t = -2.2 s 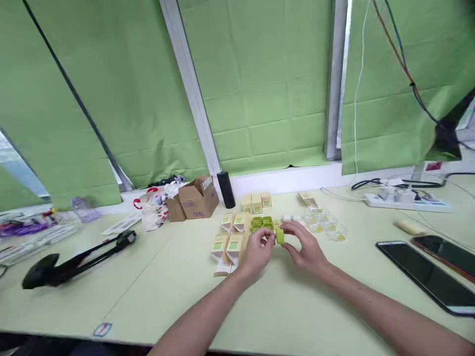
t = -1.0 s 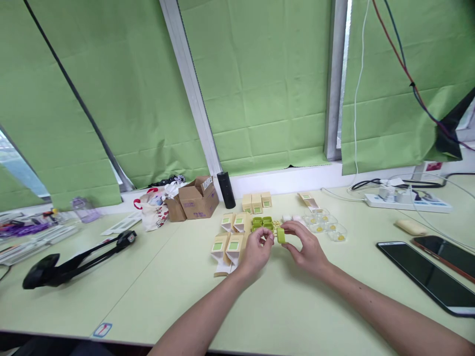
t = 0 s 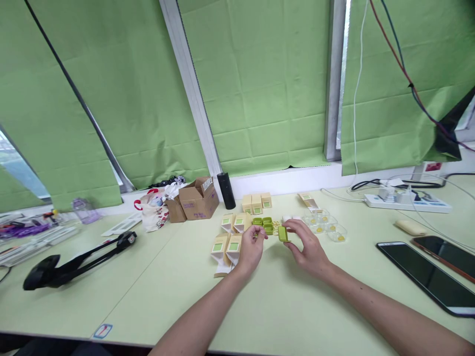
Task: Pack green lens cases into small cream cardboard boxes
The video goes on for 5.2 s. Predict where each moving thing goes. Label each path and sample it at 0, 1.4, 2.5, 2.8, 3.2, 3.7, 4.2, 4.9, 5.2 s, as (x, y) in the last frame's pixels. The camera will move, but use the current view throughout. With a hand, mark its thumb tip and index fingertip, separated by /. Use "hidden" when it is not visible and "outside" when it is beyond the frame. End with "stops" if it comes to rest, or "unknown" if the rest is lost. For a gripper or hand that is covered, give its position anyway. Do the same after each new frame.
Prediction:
green lens case lid with loop: (282, 233) (278, 234) (280, 230) (280, 232) (278, 238) (269, 229) stops
small white lens case insert: hidden hidden hidden hidden (306, 230) (303, 229) (301, 230) (285, 229) (287, 230)
left hand: (265, 229)/(265, 235) (276, 243)/(275, 229) (269, 241)/(271, 225) (272, 242)/(276, 226) (273, 245)/(282, 232) (274, 239)/(268, 223) (276, 239)/(266, 224) (275, 237)/(269, 221) (275, 237)/(269, 222)
right hand: (288, 241)/(282, 227) (286, 242)/(276, 237) (286, 236)/(280, 233) (286, 229)/(286, 237) (283, 233)/(284, 244) (306, 230)/(299, 223) (307, 233)/(303, 231) (289, 229)/(286, 228) (287, 233)/(287, 227)

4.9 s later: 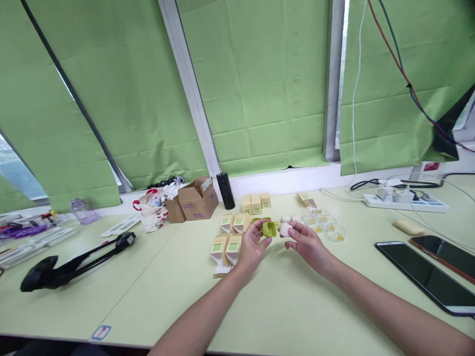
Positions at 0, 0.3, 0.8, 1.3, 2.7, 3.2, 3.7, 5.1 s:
green lens case lid with loop: (269, 229) (270, 230) (268, 231) (271, 232) (277, 237) (276, 233) (272, 230) (274, 236)
left hand: (274, 237)/(268, 221) (274, 238)/(269, 222) (273, 239)/(268, 223) (273, 240)/(270, 224) (281, 246)/(277, 228) (279, 243)/(276, 224) (274, 234)/(270, 219) (281, 238)/(278, 229)
right hand: (288, 229)/(285, 228) (286, 234)/(287, 227) (282, 238)/(283, 230) (282, 232)/(280, 230) (281, 233)/(277, 237) (281, 232)/(279, 230) (280, 244)/(277, 226) (283, 242)/(274, 230)

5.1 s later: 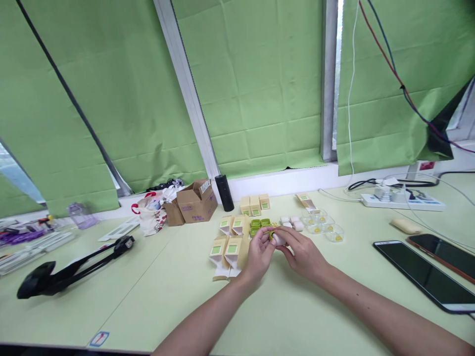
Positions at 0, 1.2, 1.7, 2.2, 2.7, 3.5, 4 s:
small white lens case insert: (277, 238) (275, 239) (275, 238) (277, 236) (281, 228) hidden hidden
left hand: (279, 239)/(276, 230) (283, 240)/(276, 231) (282, 239)/(276, 232) (280, 241)/(273, 229) (263, 229)/(263, 230) (274, 243)/(271, 227) (275, 247)/(276, 230)
right hand: (281, 243)/(271, 231) (283, 243)/(273, 236) (282, 243)/(272, 235) (282, 243)/(275, 228) (282, 234)/(281, 224) (284, 228)/(282, 231) (283, 228)/(281, 240)

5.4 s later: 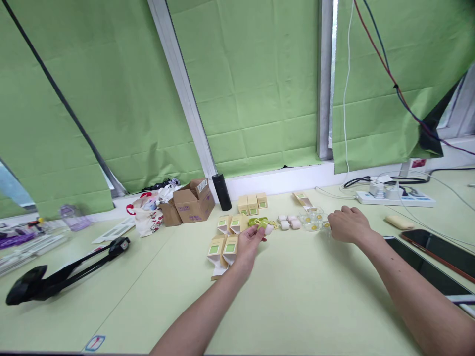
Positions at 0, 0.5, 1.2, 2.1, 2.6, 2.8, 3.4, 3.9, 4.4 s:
green lens case lid with loop: (262, 227) (261, 227) (260, 228) (260, 228) (263, 226) (265, 226) (268, 227) (270, 228) (272, 232)
clear plastic case with yellow sticker: (329, 230) (281, 244) (276, 250) (275, 239) stops
left hand: (265, 228)/(266, 227) (262, 226)/(265, 227) (261, 225)/(264, 228) (259, 225)/(263, 227) (263, 227)/(265, 228) (265, 228)/(266, 228) (270, 232)/(267, 227) (272, 233)/(268, 227) (277, 238)/(270, 228)
right hand: (339, 230)/(334, 228) (293, 251)/(287, 248) (284, 260)/(272, 237) (279, 236)/(274, 231) (278, 237)/(275, 233) (277, 237)/(275, 233) (278, 238)/(275, 233) (278, 239)/(275, 233) (276, 247)/(274, 234)

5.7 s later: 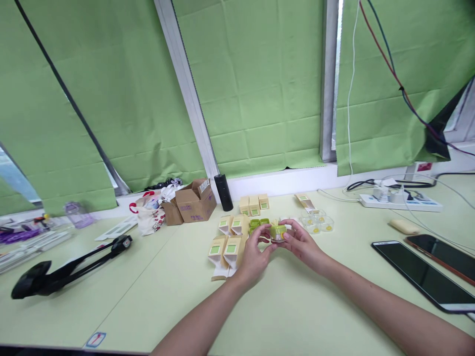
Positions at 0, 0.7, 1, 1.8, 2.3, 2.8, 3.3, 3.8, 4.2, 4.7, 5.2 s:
green lens case lid with loop: (278, 231) (277, 232) (277, 230) (275, 242) (280, 250) (284, 250) stops
clear plastic case with yellow sticker: (278, 236) (279, 235) (279, 234) (277, 248) (282, 258) stops
small cream cardboard box: (303, 199) (303, 199) (303, 199) (303, 199) (301, 198) (287, 193) (268, 207) (264, 212) (273, 221) (280, 238) (268, 223)
left hand: (277, 244)/(272, 225) (276, 244)/(271, 228) (279, 242)/(268, 225) (279, 253)/(278, 237) (285, 262)/(284, 246) (273, 239)/(272, 230) (263, 207)/(268, 215) (267, 219)/(257, 211) (268, 230)/(268, 216) (265, 239)/(273, 237) (269, 233)/(260, 217)
right hand: (285, 233)/(280, 225) (286, 233)/(280, 224) (280, 238)/(285, 221) (299, 214)/(294, 211) (304, 209)/(302, 210) (298, 201)/(289, 198) (283, 233)/(266, 219) (292, 229)/(284, 220) (296, 225)/(290, 216) (294, 226)/(290, 218) (293, 228)/(289, 219)

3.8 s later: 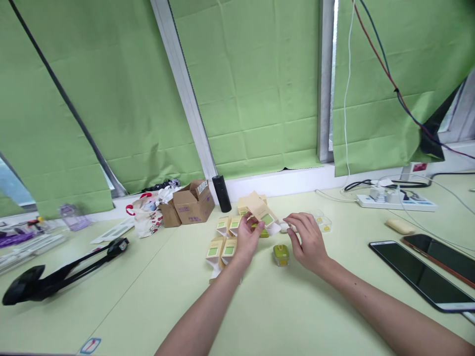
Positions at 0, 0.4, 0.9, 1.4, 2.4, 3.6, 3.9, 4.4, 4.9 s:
small cream cardboard box: (261, 214) (270, 223) (277, 240) (264, 225) (267, 224) (271, 231) (272, 230) (274, 231) (275, 228)
left hand: (264, 221)/(254, 212) (266, 232)/(266, 218) (263, 240)/(271, 239) (267, 234)/(258, 219) (261, 227)/(253, 218) (269, 235)/(267, 224) (269, 234)/(267, 224) (271, 236)/(269, 225) (284, 255)/(270, 218)

